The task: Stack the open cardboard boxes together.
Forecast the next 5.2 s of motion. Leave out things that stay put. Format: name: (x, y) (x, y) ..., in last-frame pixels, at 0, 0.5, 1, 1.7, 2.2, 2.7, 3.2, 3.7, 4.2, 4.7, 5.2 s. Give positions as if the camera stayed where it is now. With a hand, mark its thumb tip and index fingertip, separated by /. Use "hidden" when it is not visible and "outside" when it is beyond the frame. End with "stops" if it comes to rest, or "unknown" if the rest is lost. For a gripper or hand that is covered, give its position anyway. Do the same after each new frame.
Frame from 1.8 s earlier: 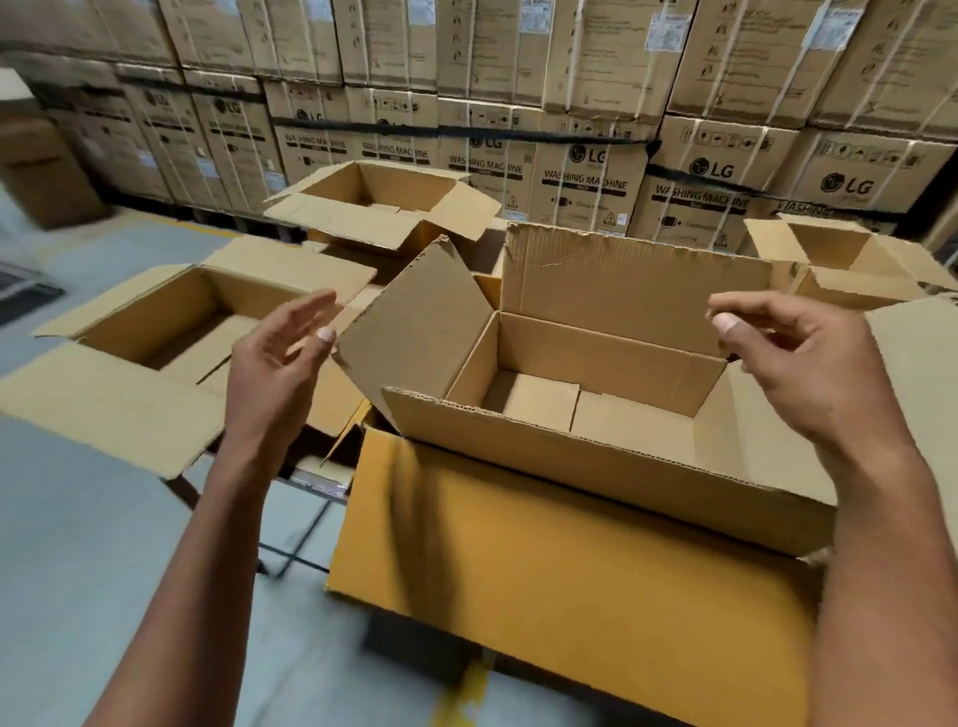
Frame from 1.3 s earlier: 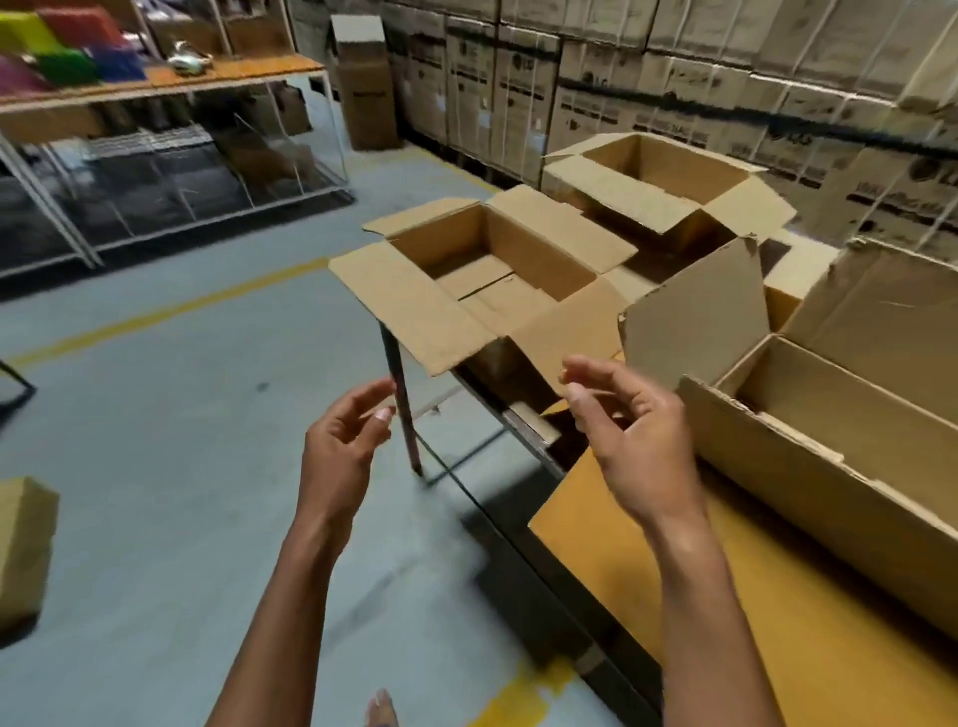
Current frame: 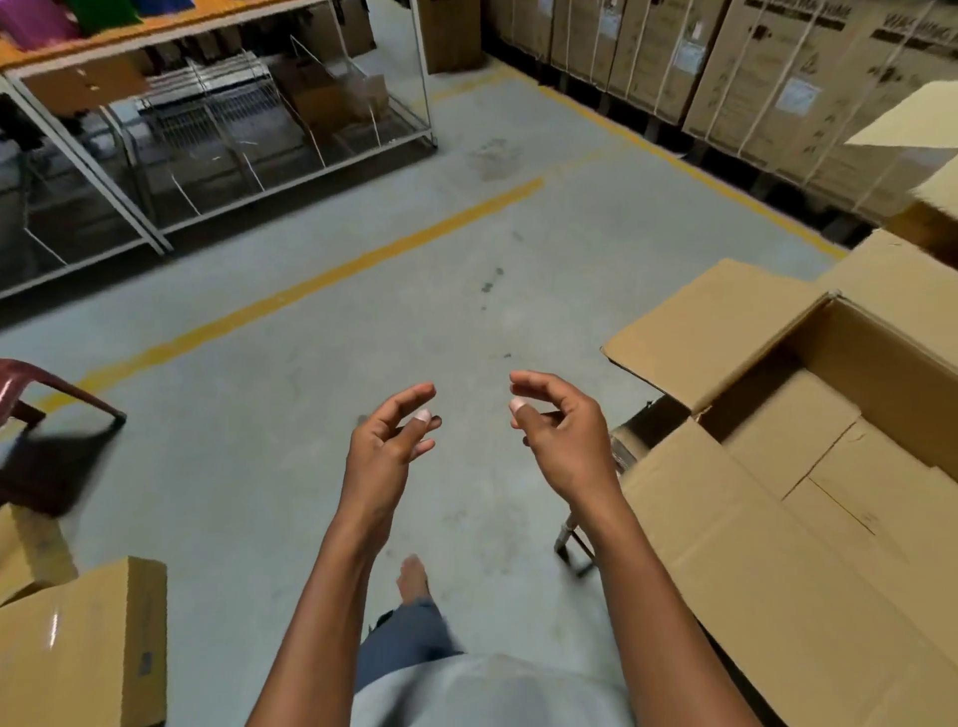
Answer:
left hand: (424, 412)/(430, 387) (462, 196)/(475, 185) (580, 108)/(593, 102) (739, 25)/(753, 25) (866, 13)/(881, 13) outside outside outside outside outside outside
right hand: (517, 402)/(513, 376) (541, 237)/(547, 220) (645, 151)/(653, 139) (767, 72)/(779, 66) (876, 68)/(889, 61) (945, 69)/outside outside outside outside outside outside

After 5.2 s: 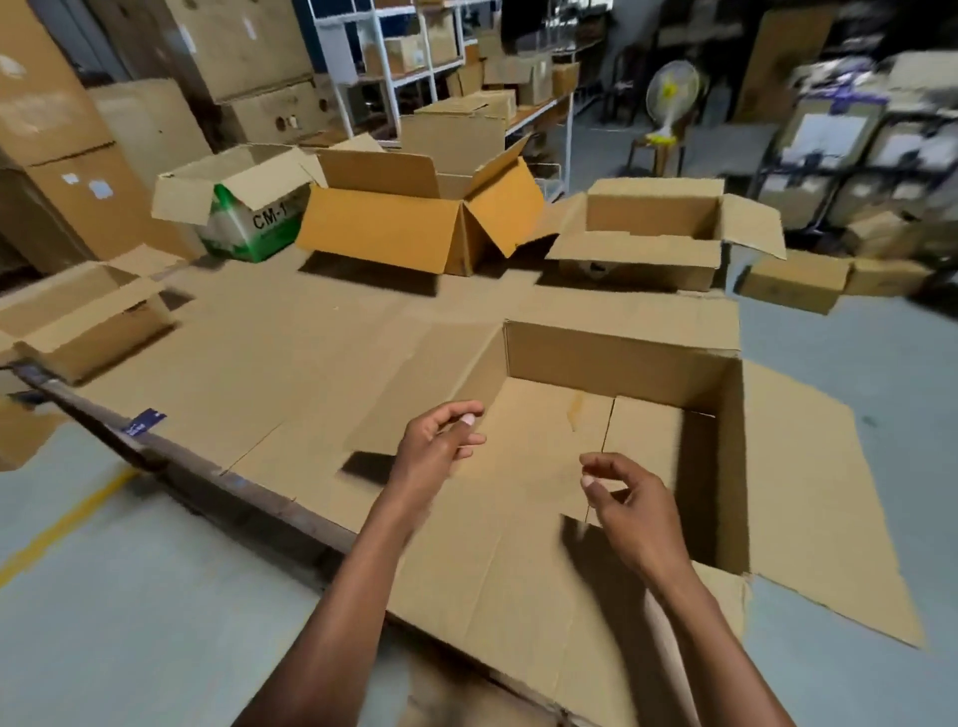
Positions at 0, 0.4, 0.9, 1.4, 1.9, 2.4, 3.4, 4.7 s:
open brown cardboard box with clear tape inside: (606, 457) (606, 457) (606, 457) (575, 438) (583, 445) (591, 440) (609, 462) outside
left hand: (471, 419)/(485, 409) (421, 365)/(438, 358) (389, 364)/(402, 347) (446, 330)/(463, 303) (465, 332)/(483, 305) (459, 329)/(483, 304) (435, 335)/(480, 299) outside
right hand: (586, 477)/(579, 458) (580, 483)/(576, 462) (600, 515)/(599, 495) (749, 460)/(746, 440) (839, 503)/(832, 463) (839, 412)/(821, 376) (904, 497)/(859, 429) outside

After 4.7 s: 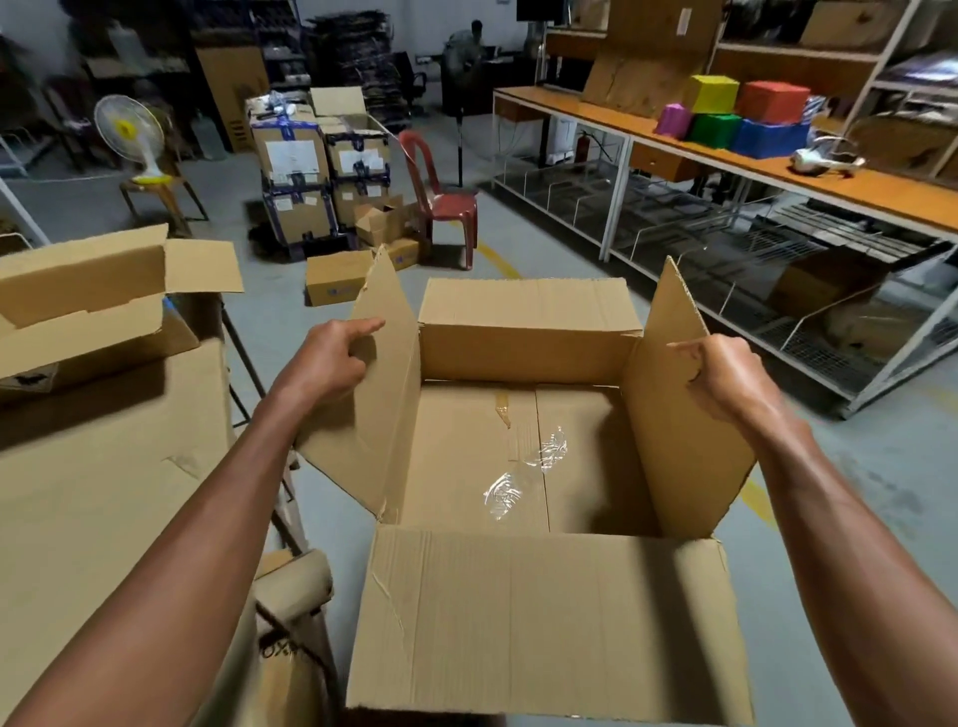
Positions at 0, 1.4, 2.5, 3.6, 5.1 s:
open brown cardboard box with clear tape inside: (531, 442) (408, 202) (236, 142) outside outside
left hand: (346, 365)/(379, 313) (325, 196)/(326, 175) (164, 167)/(150, 152) outside outside
right hand: (705, 389)/(676, 343) (466, 166)/(449, 159) (264, 126)/(242, 120) outside outside

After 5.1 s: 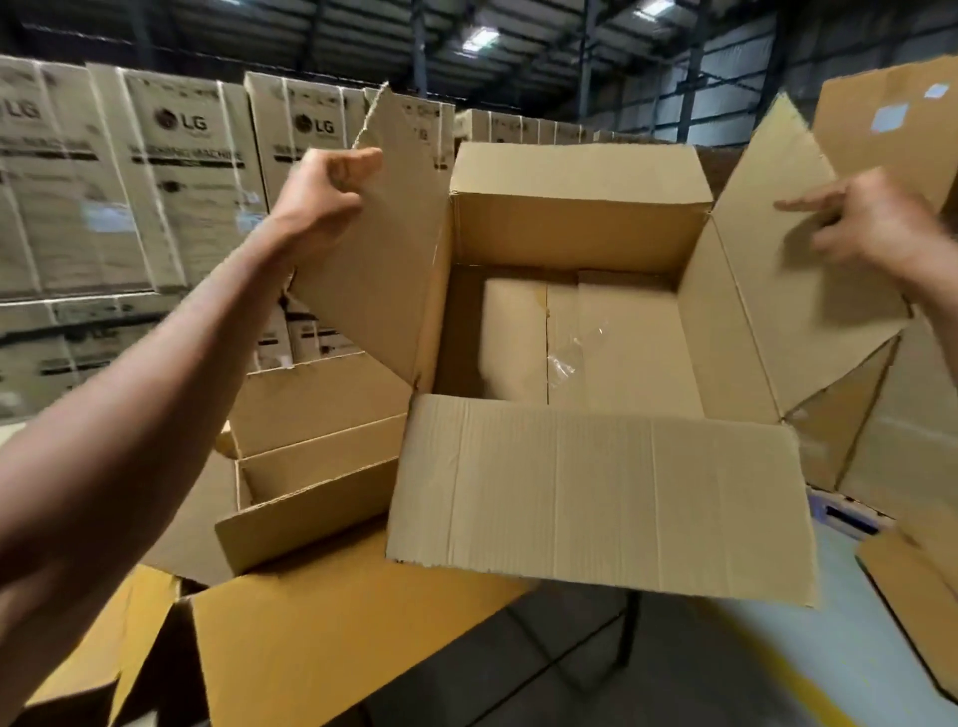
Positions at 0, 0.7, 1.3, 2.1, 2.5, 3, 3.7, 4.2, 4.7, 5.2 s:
open brown cardboard box with clear tape inside: (576, 322) (375, 322) (357, 383) (357, 426) (352, 451) (357, 487) (359, 497) (359, 495) (359, 494) (342, 462)
left hand: (347, 218)/(369, 167) (160, 248)/(168, 194) (155, 341)/(170, 298) (133, 364)/(157, 329) (169, 385)/(176, 359) (175, 458)/(185, 427) (175, 493)/(188, 454) (159, 500)/(174, 465) (169, 501)/(181, 464) (240, 415)/(237, 386)
right hand: (806, 247)/(780, 202) (515, 245)/(500, 219) (493, 282)/(464, 269) (469, 311)/(447, 300) (452, 342)/(434, 331) (457, 378)/(437, 370) (476, 402)/(460, 393) (480, 412)/(469, 394) (485, 418)/(479, 401) (462, 376)/(456, 365)

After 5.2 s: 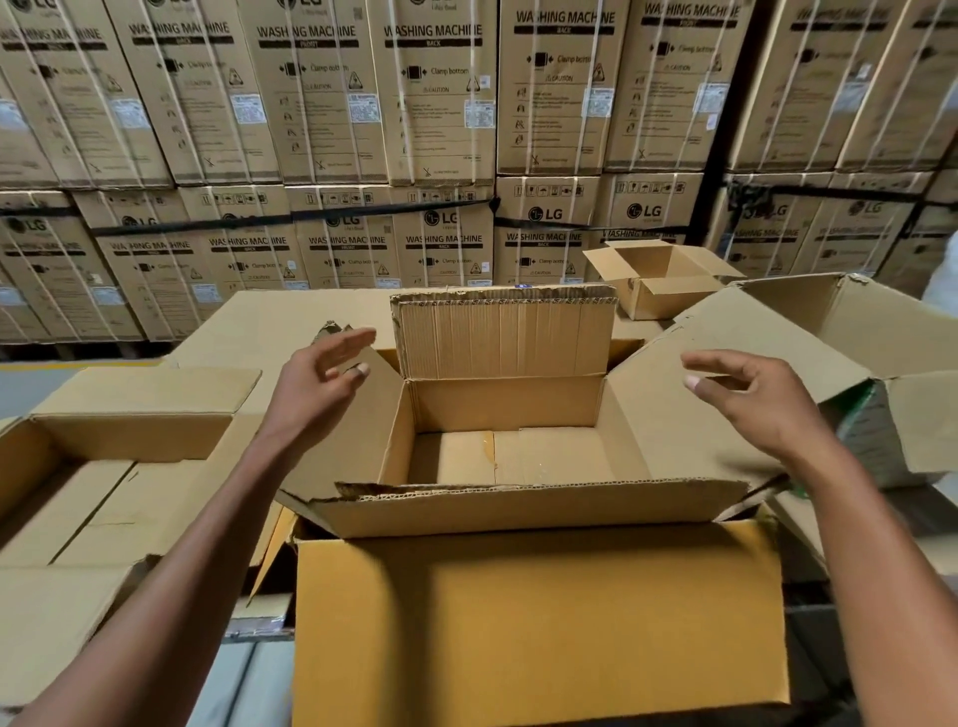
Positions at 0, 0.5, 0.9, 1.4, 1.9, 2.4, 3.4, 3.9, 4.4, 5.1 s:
smaller open brown cardboard box: (112, 492) (112, 492) (112, 492) (112, 492) (112, 492) (112, 492) (112, 492) (99, 502) (65, 507) (94, 507)
left hand: (368, 366)/(373, 326) (329, 481)/(329, 422) outside/(279, 719) outside outside outside outside outside outside outside
right hand: (688, 377)/(681, 354) (691, 477)/(681, 437) (616, 714)/(601, 677) outside outside outside outside (8, 521)/(13, 510) (180, 488)/(194, 478) (166, 475)/(163, 449)

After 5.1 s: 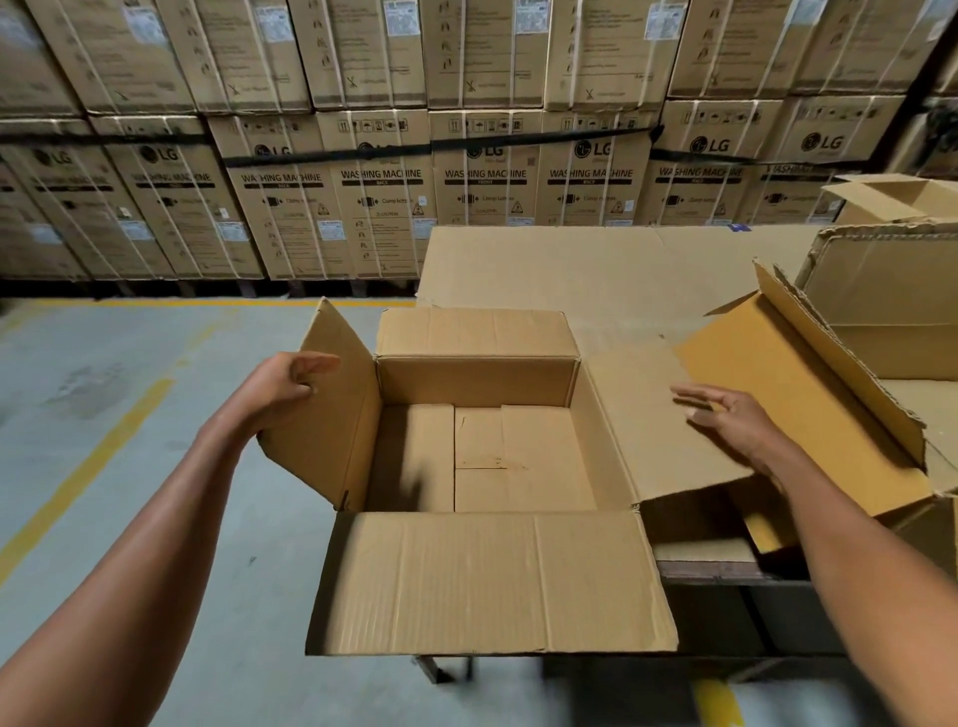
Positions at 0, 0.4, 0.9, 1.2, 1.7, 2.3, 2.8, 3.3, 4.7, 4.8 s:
smaller open brown cardboard box: (479, 445) (479, 447) (493, 462) (524, 518) outside outside outside outside outside outside
left hand: (304, 391)/(333, 361) (312, 398)/(341, 363) (324, 406)/(349, 361) (354, 434)/(399, 389) (413, 639)/(488, 584) outside outside unknown
right hand: (692, 419)/(672, 392) (622, 389)/(592, 367) (667, 449)/(631, 402) (741, 592)/(711, 517) outside unknown

